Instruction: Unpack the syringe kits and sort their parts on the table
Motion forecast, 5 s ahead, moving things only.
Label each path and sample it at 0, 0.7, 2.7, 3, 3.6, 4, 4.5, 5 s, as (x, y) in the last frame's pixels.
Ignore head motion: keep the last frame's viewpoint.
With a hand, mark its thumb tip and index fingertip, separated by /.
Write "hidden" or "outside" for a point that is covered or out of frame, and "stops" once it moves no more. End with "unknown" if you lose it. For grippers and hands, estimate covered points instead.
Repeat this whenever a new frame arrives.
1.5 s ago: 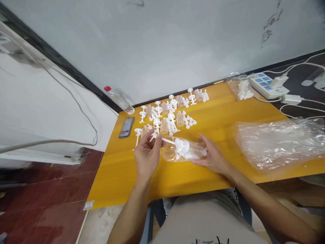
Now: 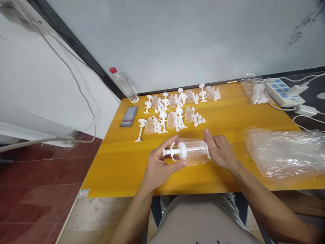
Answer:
clear syringe barrel: (196, 149) (197, 149) (190, 124) (202, 101) (238, 92) (233, 95) (233, 93) (232, 92)
white plunger with cap: (173, 152) (173, 153) (169, 133) (185, 112) (211, 97) (226, 93) (224, 92) (224, 91)
long white nozzle: (191, 136) (221, 142) (227, 85) (228, 85) (228, 85) hidden hidden hidden
left hand: (187, 163)/(178, 138) (188, 160)/(183, 146) (183, 132)/(178, 124) (198, 115)/(189, 103) (211, 93)/(211, 91) (226, 85)/(225, 84) (224, 84)/(223, 84) unknown
right hand: (203, 133)/(214, 152) (214, 135)/(221, 154) (225, 80)/(231, 88) (214, 90)/(209, 107) (235, 88)/(240, 91) (230, 93)/(236, 98) (229, 90)/(235, 96) (230, 84)/(238, 92)

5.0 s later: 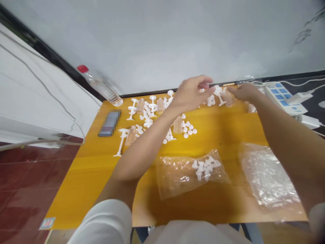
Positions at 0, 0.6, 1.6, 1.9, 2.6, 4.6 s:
clear plastic kit bag: (190, 174) (189, 172) (201, 164) (200, 163) (209, 159) (285, 175)
right hand: (227, 89)/(235, 98) (208, 170)/(207, 157) (226, 149)/(225, 139) (228, 146)/(224, 138) (224, 139)/(219, 133) (277, 179)/(288, 161)

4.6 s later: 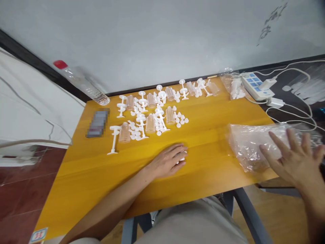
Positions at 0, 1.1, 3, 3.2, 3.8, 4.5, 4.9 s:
clear plastic kit bag: (262, 146) (253, 138) stops
small white piping tip: hidden (176, 144) (176, 144) (176, 144) (176, 144) (186, 142) (182, 143)
small white piping tip: hidden (168, 144) (168, 144) (168, 144) (168, 144) (175, 144) (165, 142)
left hand: (184, 163)/(188, 157) (161, 164)/(165, 157) (224, 82)/(216, 83) (220, 77)/(216, 76) (164, 145)/(169, 141) (177, 144)/(180, 142) (166, 143)/(167, 143)
right hand: (256, 150)/(263, 134) (186, 151)/(183, 154) (216, 84)/(228, 88) (216, 85)/(225, 87) (188, 136)/(186, 134) (187, 145)/(183, 143) (183, 145)/(179, 144)

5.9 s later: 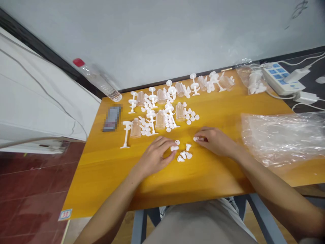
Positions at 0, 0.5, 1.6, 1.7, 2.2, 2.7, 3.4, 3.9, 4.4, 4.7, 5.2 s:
small white piping tip: (196, 139) (197, 139) (236, 85) (236, 86) (234, 85) hidden hidden hidden hidden hidden hidden
small white piping tip: (188, 146) (188, 146) (188, 146) (188, 146) (188, 146) (188, 146) (232, 92) (234, 88) hidden hidden hidden
small white piping tip: (180, 159) (180, 159) (180, 159) (180, 159) (180, 159) (180, 159) (175, 157) (212, 106) hidden hidden hidden
small white piping tip: (189, 155) (189, 155) (189, 155) (189, 155) (189, 155) (189, 155) (189, 155) (189, 155) (189, 155) (189, 155) (191, 148)
left hand: (175, 150)/(179, 146) (177, 146)/(181, 142) (233, 68)/(234, 68) (231, 71)/(232, 70) (232, 76)/(232, 74) (215, 98)/(211, 102) (173, 158)/(178, 157) (214, 104)/(212, 106) (244, 78)/(249, 73) (238, 78)/(231, 83) (183, 157)/(185, 157)
right hand: (197, 139)/(195, 141) (198, 140)/(196, 141) (234, 84)/(237, 86) (234, 85)/(236, 85) (234, 88)/(234, 85) (223, 106)/(224, 105) (231, 93)/(232, 92) (234, 91)/(236, 87) (261, 77)/(263, 81) (231, 113)/(235, 111) (198, 152)/(193, 153)

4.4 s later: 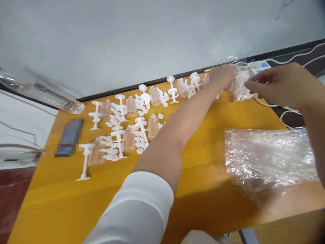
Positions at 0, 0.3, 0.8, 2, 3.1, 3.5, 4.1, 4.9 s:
clear plastic kit bag: (241, 85) (241, 85) (241, 85) (239, 83) (135, 201) (152, 196) (154, 190) (161, 187)
clear syringe barrel: hidden hidden hidden hidden (167, 188) (177, 188) (176, 190) (168, 191)
white plunger with cap: hidden hidden hidden hidden (148, 181) (160, 184) (159, 189) (133, 201)
small white piping tip: (163, 186) (163, 186) (166, 179) hidden hidden hidden hidden hidden
left hand: (229, 82)/(234, 77) (214, 96)/(207, 99) (154, 193)/(158, 192) (228, 93)/(232, 98) outside/(100, 207) (111, 226)/(124, 202) (128, 223)/(129, 220) (110, 210)/(114, 198)
right hand: (247, 86)/(249, 90) (211, 134)/(215, 131) (173, 184)/(168, 184) unknown

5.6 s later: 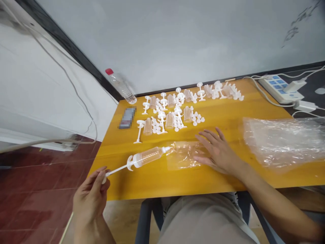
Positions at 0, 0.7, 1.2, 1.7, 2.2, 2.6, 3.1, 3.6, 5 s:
clear plastic kit bag: (185, 155) (197, 157) stops
clear syringe barrel: (150, 156) (196, 148) (189, 143) (191, 136) (177, 123) (177, 121) (217, 87) (212, 109) (210, 110)
white plunger with cap: (121, 168) (176, 156) (167, 147) (171, 141) (161, 126) (160, 126) (199, 102) (196, 102) (204, 113)
long white nozzle: (167, 149) (189, 145) (212, 140) (214, 135) (221, 102) (212, 105) (214, 102) hidden hidden
left hand: (107, 172)/(104, 171) (189, 157)/(184, 147) (179, 151)/(177, 140) (181, 138)/(178, 137) (168, 123)/(168, 125) (169, 121)/(169, 123) (206, 96)/(201, 102) (203, 101)/(194, 108) (199, 99)/(196, 101)
right hand: (195, 157)/(195, 138) (207, 130)/(217, 148) (207, 143)/(209, 147) (213, 140)/(208, 133) (223, 106)/(223, 110) (214, 107)/(212, 105) (226, 73)/(216, 87) (204, 108)/(215, 113) (210, 103)/(216, 106)

